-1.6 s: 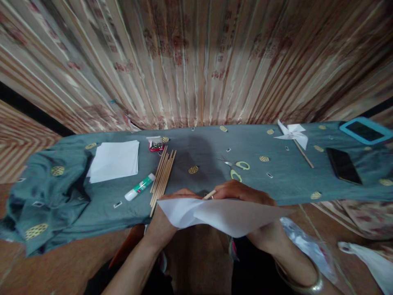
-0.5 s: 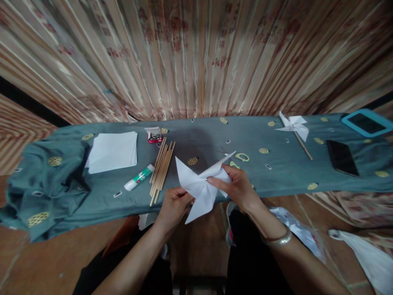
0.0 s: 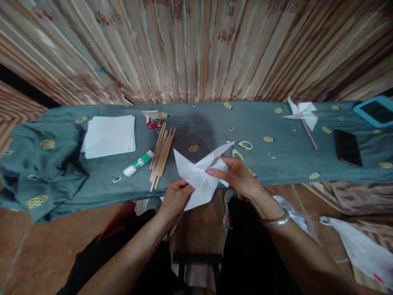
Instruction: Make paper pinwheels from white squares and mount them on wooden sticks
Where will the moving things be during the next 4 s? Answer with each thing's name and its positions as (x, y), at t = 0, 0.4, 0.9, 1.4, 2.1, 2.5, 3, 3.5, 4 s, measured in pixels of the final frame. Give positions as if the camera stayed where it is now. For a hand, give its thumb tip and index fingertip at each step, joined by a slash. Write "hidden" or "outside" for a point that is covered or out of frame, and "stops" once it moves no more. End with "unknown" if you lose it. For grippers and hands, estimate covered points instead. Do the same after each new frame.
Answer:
white paper pinwheel on a wooden stick: (204, 173) (204, 173) (204, 177) (200, 184) stops
left hand: (206, 184)/(202, 185) (204, 185)/(202, 184) (206, 191)/(203, 188) (204, 199)/(202, 197) stops
right hand: (207, 172)/(207, 170) (207, 173)/(208, 171) (207, 176)/(207, 174) (204, 182)/(203, 180) (205, 182)/(204, 183) (205, 182)/(205, 183) stops

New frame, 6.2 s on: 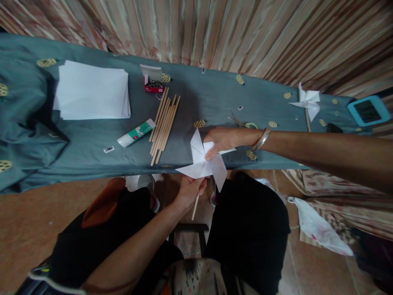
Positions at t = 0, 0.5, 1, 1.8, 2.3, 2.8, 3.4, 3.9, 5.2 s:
white paper pinwheel on a wooden stick: (204, 161) (204, 161) (204, 160) (204, 160) (208, 146) (191, 100) (204, 85) (210, 78) (219, 91)
left hand: (211, 173)/(208, 180) (211, 173)/(208, 180) (210, 172)/(209, 178) (210, 172)/(210, 179) (209, 164)/(208, 173) (198, 126)/(194, 123) (206, 122)/(203, 119) (210, 126)/(205, 123) (215, 133)/(211, 131)
right hand: (207, 160)/(211, 154) (207, 159)/(210, 152) (206, 160)/(210, 155) (206, 160)/(212, 155) (215, 123)/(213, 122) (218, 131)/(211, 139) (197, 143)/(196, 149) (215, 132)/(208, 140) (235, 133)/(223, 139)

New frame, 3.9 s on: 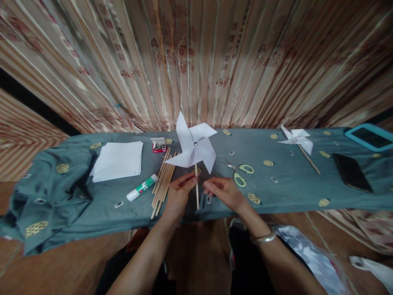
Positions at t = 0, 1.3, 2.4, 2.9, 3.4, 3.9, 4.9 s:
white paper pinwheel on a wooden stick: (195, 144) (205, 150) (207, 152) (202, 148) (209, 145) stops
left hand: (200, 178)/(197, 175) (207, 183)/(204, 180) (208, 185)/(206, 181) (205, 183)/(203, 178) (210, 188)/(206, 182) stops
right hand: (205, 183)/(204, 189) (218, 184)/(213, 189) (220, 172)/(217, 176) (201, 207)/(202, 208) (202, 200)/(203, 202) (226, 166)/(227, 165) (223, 171)/(224, 174)

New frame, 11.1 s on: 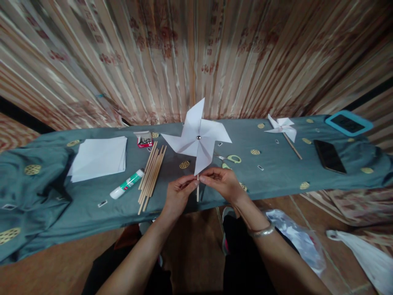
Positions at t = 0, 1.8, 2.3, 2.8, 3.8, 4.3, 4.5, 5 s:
white paper pinwheel on a wooden stick: (199, 138) hidden hidden (268, 131) stops
left hand: (202, 182)/(198, 177) (205, 188)/(204, 181) (208, 189)/(206, 182) (206, 198)/(208, 192) (162, 188)/(162, 174) (148, 192)/(147, 178) (145, 194)/(145, 180) (149, 192)/(151, 181)

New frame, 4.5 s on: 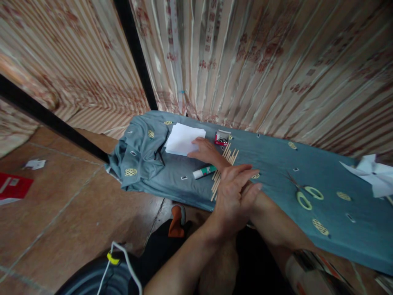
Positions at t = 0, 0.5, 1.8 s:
white square paper sheet: (185, 139) (187, 136) (195, 140)
left hand: (260, 185)/(260, 173) (265, 185)/(267, 176) (243, 187)/(248, 172)
right hand: (188, 156)/(190, 144) (194, 146)/(191, 148) (192, 157)/(192, 157)

